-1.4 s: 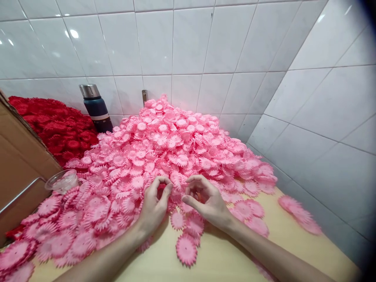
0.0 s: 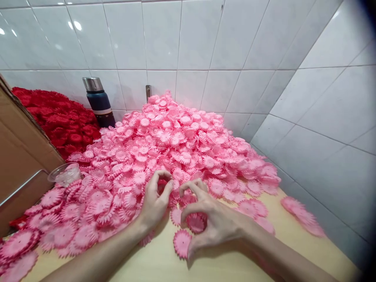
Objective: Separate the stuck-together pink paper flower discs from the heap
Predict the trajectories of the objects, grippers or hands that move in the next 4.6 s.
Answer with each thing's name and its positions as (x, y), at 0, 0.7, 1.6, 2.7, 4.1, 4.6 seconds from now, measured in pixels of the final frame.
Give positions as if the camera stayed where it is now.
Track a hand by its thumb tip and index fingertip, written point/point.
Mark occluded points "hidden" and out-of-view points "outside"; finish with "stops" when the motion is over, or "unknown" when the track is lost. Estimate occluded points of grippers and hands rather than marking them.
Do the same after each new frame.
pink paper flower disc stack: (183, 244) (190, 198) (185, 191) (186, 187) (180, 245) (180, 245)
left hand: (173, 180)/(173, 179) (191, 199)/(189, 191) (187, 193)/(191, 185) (180, 188)/(182, 175) (188, 195)/(188, 184) (190, 194)/(190, 188)
right hand: (191, 262)/(186, 229) (189, 197)/(190, 190) (189, 195)/(192, 188) (193, 189)/(198, 183) (187, 193)/(188, 189) (187, 189)/(190, 182)

